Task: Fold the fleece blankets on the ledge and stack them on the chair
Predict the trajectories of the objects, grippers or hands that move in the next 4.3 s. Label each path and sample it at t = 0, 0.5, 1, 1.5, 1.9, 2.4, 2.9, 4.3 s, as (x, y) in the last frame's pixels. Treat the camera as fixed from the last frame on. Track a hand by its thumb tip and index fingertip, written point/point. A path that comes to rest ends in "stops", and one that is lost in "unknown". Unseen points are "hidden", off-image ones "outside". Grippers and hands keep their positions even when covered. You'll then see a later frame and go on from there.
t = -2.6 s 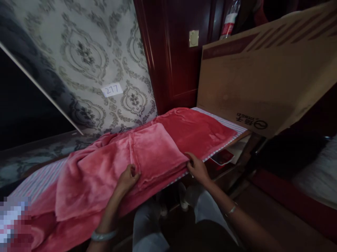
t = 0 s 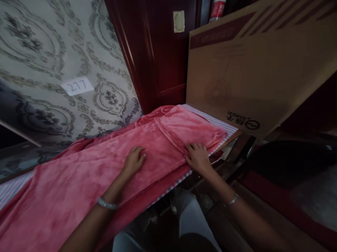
light pink fleece blanket: (124, 160) (109, 173) (135, 163) (133, 170) (133, 168) (126, 174) (127, 174) (133, 170)
left hand: (143, 155)/(146, 150) (144, 197)/(150, 185) (81, 245)/(86, 222) outside outside outside outside unknown
right hand: (185, 154)/(184, 145) (178, 152)/(178, 150) (172, 163)/(171, 154) (172, 164)/(172, 154) (172, 164)/(172, 155) (147, 189)/(144, 176) (128, 206)/(120, 204) (79, 165)/(85, 165)

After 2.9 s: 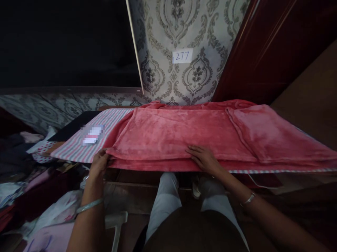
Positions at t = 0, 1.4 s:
light pink fleece blanket: (203, 133) (191, 137)
right hand: (191, 156)/(184, 151) (155, 113)/(157, 116)

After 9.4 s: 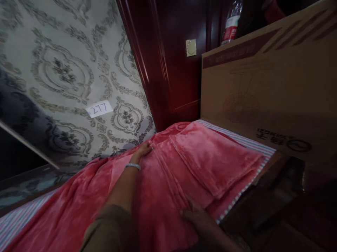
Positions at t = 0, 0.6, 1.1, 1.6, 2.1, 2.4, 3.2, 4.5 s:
light pink fleece blanket: (176, 175) (181, 172) (182, 180) (181, 180) (176, 177) (176, 176) (180, 176) (179, 177)
left hand: (154, 147)/(152, 147) (156, 146)/(154, 143) (140, 189)/(139, 174) (155, 231)/(154, 200) (152, 234)/(151, 205) (154, 237)/(153, 205) (139, 165)/(135, 160) (140, 165)/(135, 159)
right hand: (179, 212)/(171, 192) (187, 202)/(180, 186) (191, 202)/(184, 182) (172, 196)/(166, 176) (151, 173)/(150, 163) (151, 160)/(150, 153) (157, 147)/(159, 148) (146, 154)/(148, 146)

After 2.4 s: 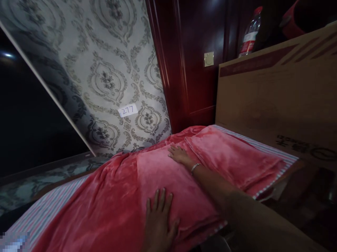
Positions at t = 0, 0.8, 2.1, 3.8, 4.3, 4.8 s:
light pink fleece blanket: (192, 172) (195, 173) (194, 174) (191, 168) stops
left hand: (174, 219)/(172, 194) (158, 160)/(153, 155) (158, 160)/(153, 155) (187, 134)/(185, 136) (191, 136)/(187, 131) (202, 145)/(195, 137)
right hand: (169, 155)/(168, 150) (173, 146)/(175, 147) (163, 151)/(165, 145) (220, 183)/(208, 171) (219, 181)/(208, 172) (217, 146)/(212, 141)

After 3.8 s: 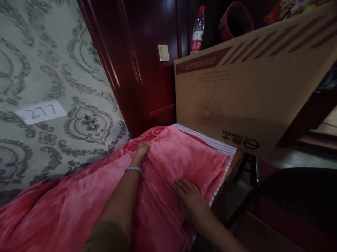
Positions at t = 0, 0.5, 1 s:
left hand: (146, 141)/(145, 143) (150, 143)/(146, 138) (163, 153)/(156, 144)
right hand: (180, 199)/(168, 185) (179, 198)/(168, 187) (174, 155)/(170, 149)

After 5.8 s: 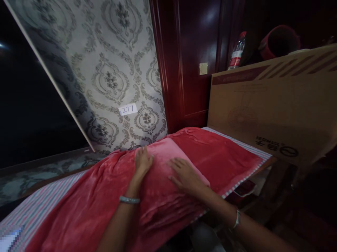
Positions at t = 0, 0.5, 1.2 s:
left hand: (152, 158)/(148, 148) (164, 178)/(160, 165) (171, 204)/(168, 181)
right hand: (169, 180)/(166, 169) (175, 171)/(170, 166) (158, 154)/(157, 149)

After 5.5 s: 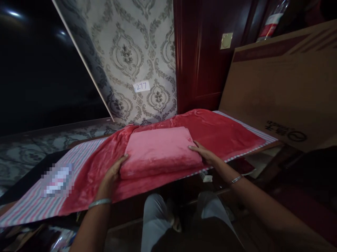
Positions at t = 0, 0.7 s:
light pink fleece blanket: (160, 150) (160, 138)
right hand: (189, 147)/(188, 142) (202, 120)/(195, 111)

